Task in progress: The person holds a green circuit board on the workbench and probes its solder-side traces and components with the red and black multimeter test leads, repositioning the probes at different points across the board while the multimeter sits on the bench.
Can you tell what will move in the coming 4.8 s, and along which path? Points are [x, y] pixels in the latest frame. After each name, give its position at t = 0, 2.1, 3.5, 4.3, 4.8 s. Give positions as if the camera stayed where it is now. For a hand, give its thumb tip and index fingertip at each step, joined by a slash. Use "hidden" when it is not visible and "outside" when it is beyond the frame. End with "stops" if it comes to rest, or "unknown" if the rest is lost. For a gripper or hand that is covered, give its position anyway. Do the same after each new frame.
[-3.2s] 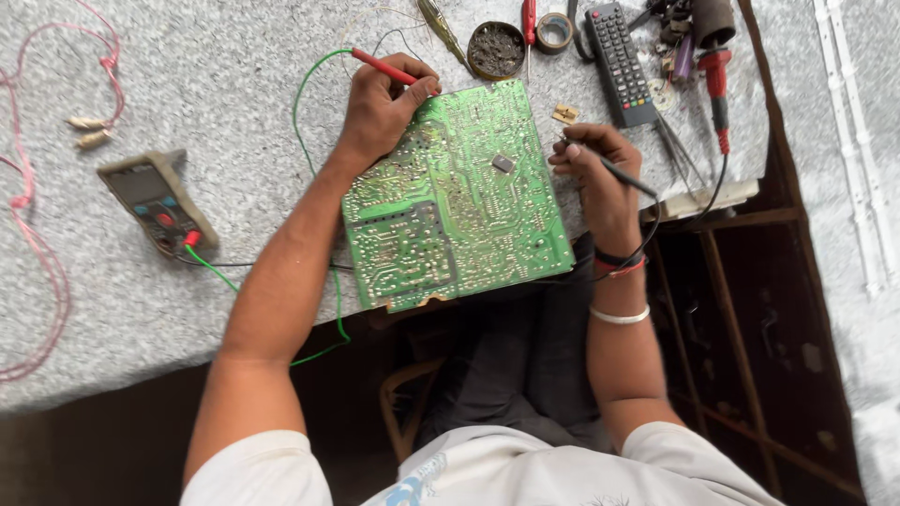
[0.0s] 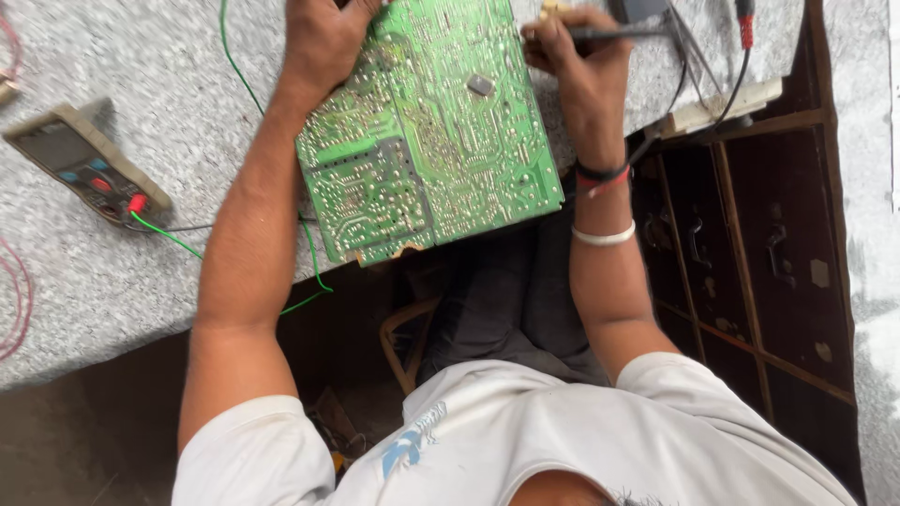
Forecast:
black multimeter probe: [605, 32] [609, 34] [583, 33] [589, 33] [577, 28]
left hand: outside outside/[367, 0] [388, 12]/[374, 26] [371, 24]/[360, 34] [376, 7]/outside
right hand: [551, 25]/[543, 28] [563, 25]/[547, 30] [533, 28]/[527, 27] [523, 41]/[525, 53] [516, 43]/[521, 57]

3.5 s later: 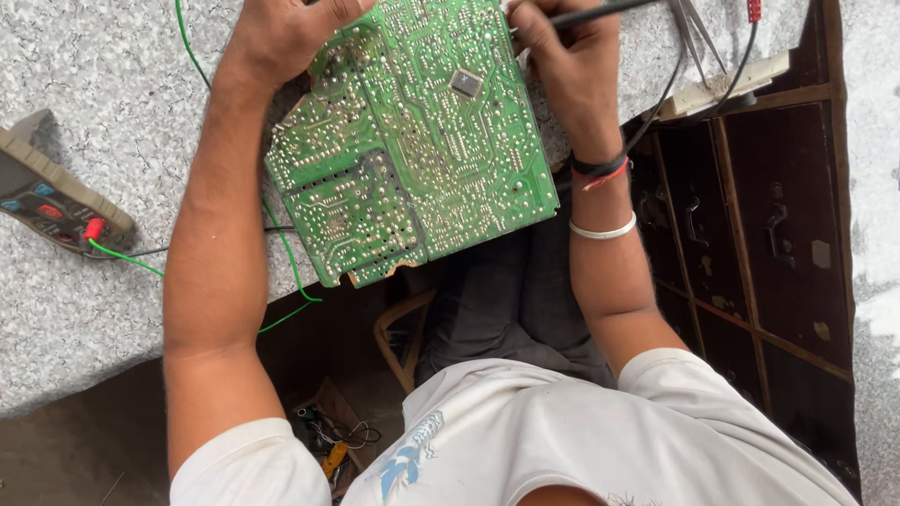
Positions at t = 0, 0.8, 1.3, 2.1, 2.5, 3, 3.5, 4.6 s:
green circuit board: [413, 141] [409, 137] [413, 131] [408, 129] [400, 133] [396, 136] [373, 139] [372, 128]
black multimeter probe: [579, 17] [585, 14] [572, 9] [566, 8] [558, 13] [551, 18] [538, 22] [524, 22]
left hand: outside/[345, 14] [341, 12]/[330, 23] outside outside outside outside outside outside
right hand: [524, 13]/[517, 11] [512, 25]/[515, 38] [505, 27]/[511, 43] [491, 13]/[502, 43] [484, 17]/[495, 55] [477, 17]/[494, 53] [473, 25]/[481, 42] [469, 25]/[483, 54]

